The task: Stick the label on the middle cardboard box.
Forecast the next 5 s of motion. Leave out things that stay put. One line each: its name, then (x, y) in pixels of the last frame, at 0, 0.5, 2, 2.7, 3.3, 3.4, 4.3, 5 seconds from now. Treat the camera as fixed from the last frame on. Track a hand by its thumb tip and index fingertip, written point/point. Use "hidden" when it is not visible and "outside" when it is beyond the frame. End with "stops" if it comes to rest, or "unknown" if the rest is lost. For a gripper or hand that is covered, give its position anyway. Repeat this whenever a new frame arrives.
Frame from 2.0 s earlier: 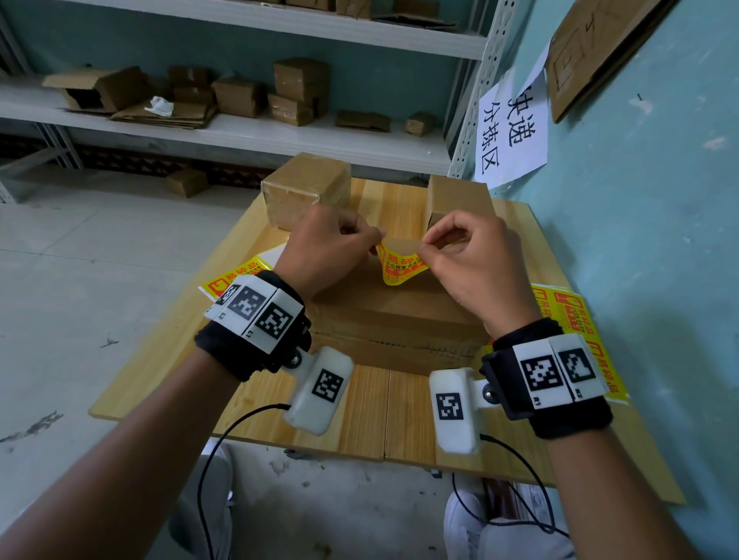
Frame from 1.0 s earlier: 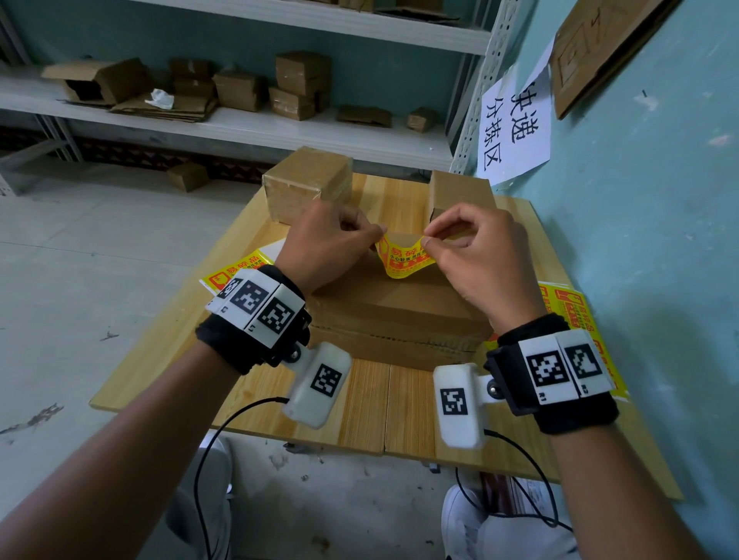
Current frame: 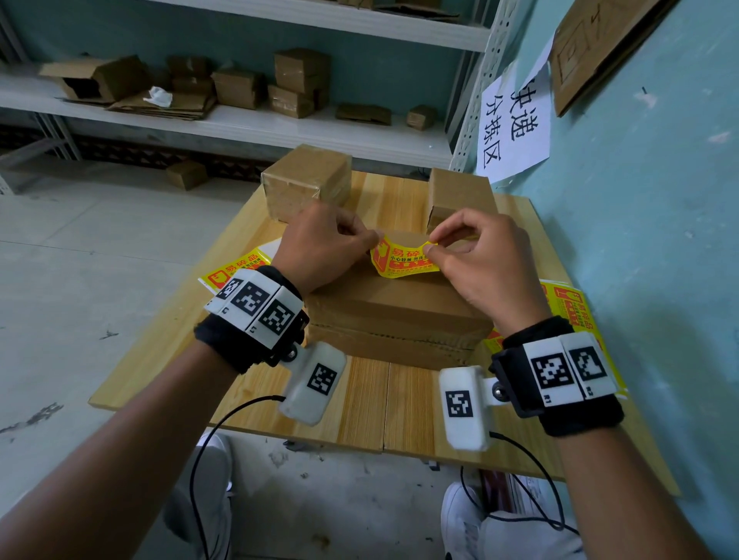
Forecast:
left hand: (385, 228)/(375, 247) (378, 235)/(366, 249) (395, 247)/(356, 257) (398, 252)/(354, 258) (399, 251)/(353, 258) (399, 253)/(349, 247) (395, 266)/(374, 214) (351, 266)/(374, 214)
right hand: (429, 243)/(431, 239) (427, 248)/(429, 246) (406, 251)/(435, 246) (404, 249)/(431, 242) (403, 256)/(441, 231) (405, 259)/(444, 227) (405, 268)/(436, 220) (443, 274)/(442, 222)

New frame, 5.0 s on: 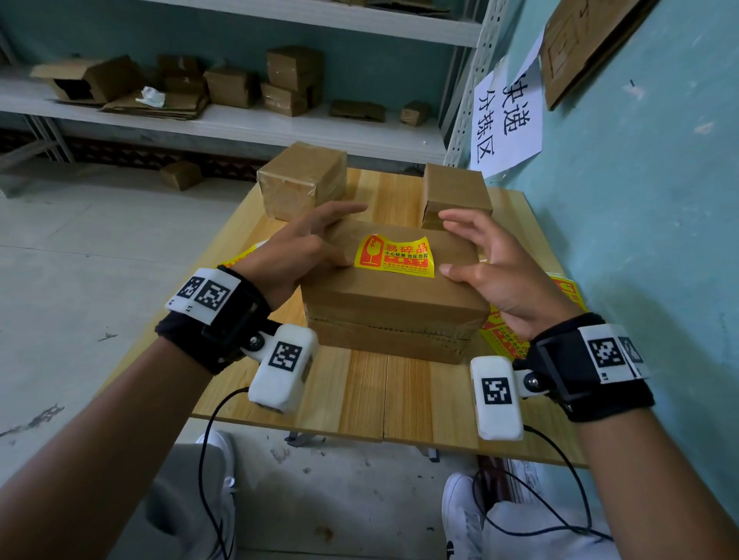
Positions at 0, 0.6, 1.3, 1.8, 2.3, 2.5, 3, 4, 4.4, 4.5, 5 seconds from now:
left hand: (348, 261)/(369, 209) (397, 251)/(370, 211) (394, 244)/(368, 224) (376, 236)/(366, 224) (385, 241)/(366, 226) (354, 230)/(365, 221) (370, 230)/(366, 225) (388, 252)/(367, 222) (391, 259)/(370, 222) stops
right hand: (438, 266)/(436, 216) (397, 255)/(434, 221) (406, 245)/(436, 230) (420, 242)/(438, 229) (414, 241)/(438, 229) (441, 248)/(440, 226) (422, 242)/(438, 228) (404, 254)/(432, 226) (404, 261)/(427, 223) stops

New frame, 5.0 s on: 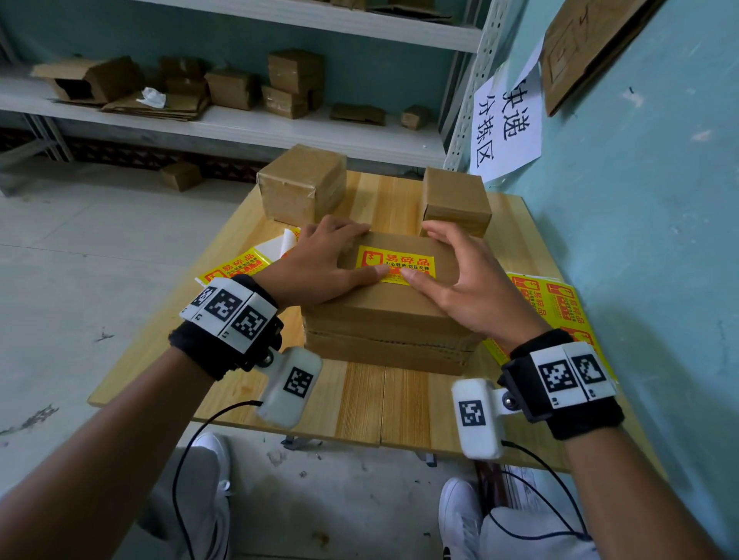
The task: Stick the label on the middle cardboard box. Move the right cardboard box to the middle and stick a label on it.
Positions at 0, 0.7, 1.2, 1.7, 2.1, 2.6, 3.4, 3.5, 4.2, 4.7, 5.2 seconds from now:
large brown cardboard box: (391, 303) (394, 302) (394, 301) (396, 301) (396, 299) (384, 305) (355, 295) (355, 291) (365, 226) (373, 187) (372, 174)
yellow and red fragile label: (395, 264) (396, 269) (395, 269) (395, 268) (397, 268) (378, 273) (368, 263) (368, 260) (368, 205) (376, 174) (374, 164)
left hand: (387, 265)/(371, 223) (382, 245)/(371, 227) (371, 236)/(369, 224) (358, 235)/(368, 224) (377, 258)/(372, 225) (335, 258)/(343, 229) (338, 262)/(331, 237) (336, 259)/(330, 235) (338, 211)/(327, 201) (346, 204)/(336, 182) (349, 197)/(331, 173)
right hand: (403, 270)/(423, 223) (411, 254)/(424, 230) (422, 250)/(427, 231) (442, 249)/(430, 231) (427, 261)/(436, 227) (474, 243)/(462, 229) (416, 253)/(433, 229) (417, 249)/(439, 228) (397, 237)/(405, 223) (406, 210)/(419, 201) (437, 199)/(454, 179)

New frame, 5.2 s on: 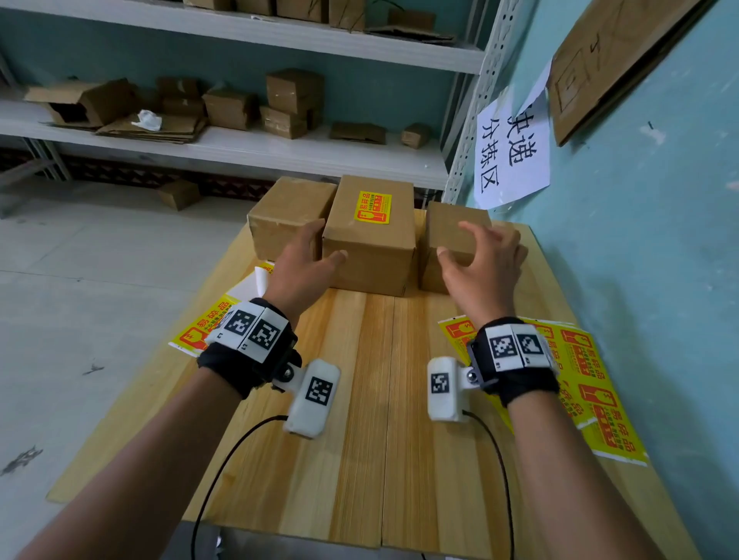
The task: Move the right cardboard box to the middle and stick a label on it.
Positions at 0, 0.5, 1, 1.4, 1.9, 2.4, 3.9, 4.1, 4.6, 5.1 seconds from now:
large brown cardboard box: (371, 234) (372, 297) stops
small brown cardboard box: (457, 242) (460, 243) (526, 272) (405, 437) (392, 436) (393, 497) stops
partly used yellow label sheet: (229, 308) (229, 308) (229, 308) (229, 308) (229, 308) (229, 308) (198, 271) (195, 246) (386, 265) (434, 302)
left hand: (346, 248)/(327, 219) (340, 242)/(332, 212) (327, 272)/(317, 238) (285, 267)/(309, 266) (339, 323)/(336, 283) (238, 307)/(232, 289) (179, 279)/(169, 264) (178, 238)/(166, 224) (337, 270)/(343, 249) (389, 335)/(388, 313)
right hand: (442, 247)/(461, 224) (436, 249)/(472, 228) (505, 270)/(566, 237) (418, 391)/(441, 279) (424, 404)/(409, 318) (418, 380)/(409, 315) (416, 382)/(407, 314) (413, 379)/(407, 314) (450, 261)/(457, 261) (435, 289)/(519, 229)

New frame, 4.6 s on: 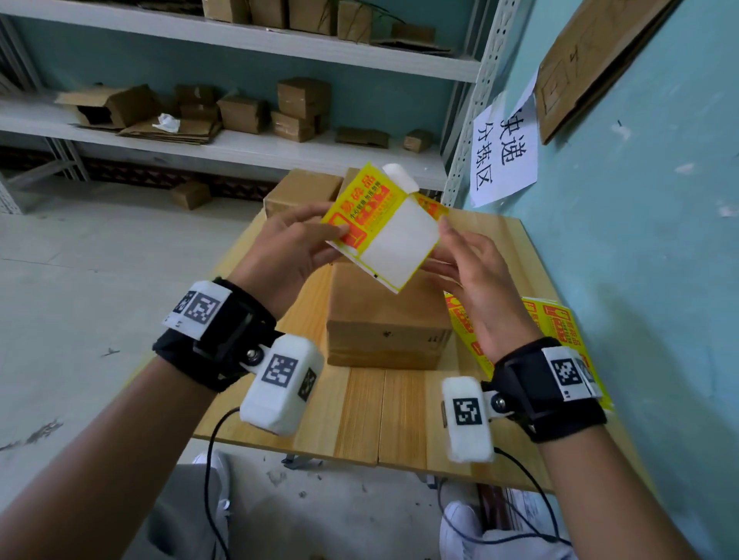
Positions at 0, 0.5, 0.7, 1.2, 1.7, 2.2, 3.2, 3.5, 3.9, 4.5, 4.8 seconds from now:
partly used yellow label sheet: (385, 227) (425, 261) (436, 257) (419, 269) (414, 279) (455, 253) (397, 242) (400, 247) (398, 248) (397, 255) (396, 255)
left hand: (344, 229)/(349, 212) (386, 286)/(385, 270) (394, 285)/(391, 275) (391, 251)/(386, 262) (388, 254)/(388, 258) (399, 275)/(398, 277) (392, 256)/(392, 249) stops
right hand: (436, 219)/(445, 231) (423, 242)/(497, 202) (429, 242)/(484, 207) (409, 258)/(449, 204) (402, 266)/(436, 217) (454, 233)/(483, 206) (412, 250)/(408, 230) (410, 254)/(407, 237) (409, 253)/(406, 242) (406, 259)/(403, 250) (403, 259)/(401, 246)

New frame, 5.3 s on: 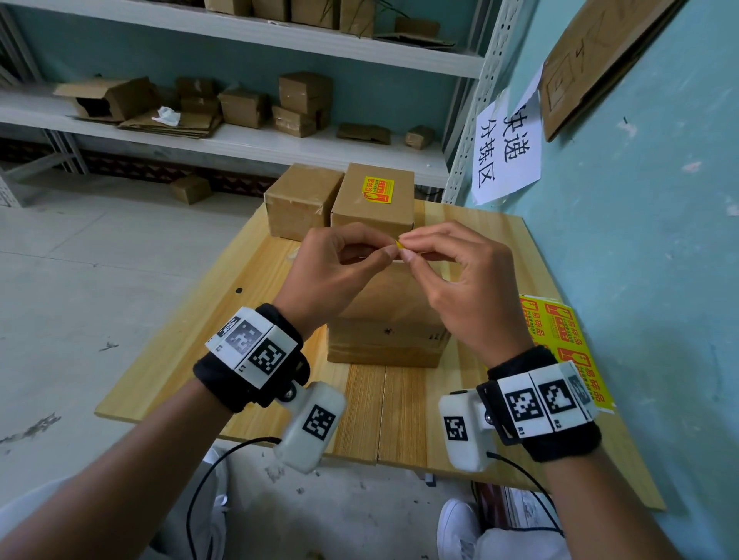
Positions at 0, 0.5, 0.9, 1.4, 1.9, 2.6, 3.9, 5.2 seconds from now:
partly used yellow label sheet: (400, 248) (397, 252) (398, 247) (401, 247) (405, 246) (400, 259) (425, 241) (431, 238)
left hand: (390, 251)/(396, 247) (393, 250)/(398, 249) (393, 250)/(397, 244) (392, 249)/(397, 245) (378, 247)/(381, 246) (358, 267)/(362, 289) (372, 193)/(403, 223) (398, 213)/(427, 228)
right hand: (409, 253)/(403, 241) (405, 256)/(399, 246) (410, 250)/(407, 240) (408, 248)/(404, 243) (403, 262)/(420, 229) (437, 251)/(470, 214) (432, 243)/(442, 208) (407, 232)/(414, 228)

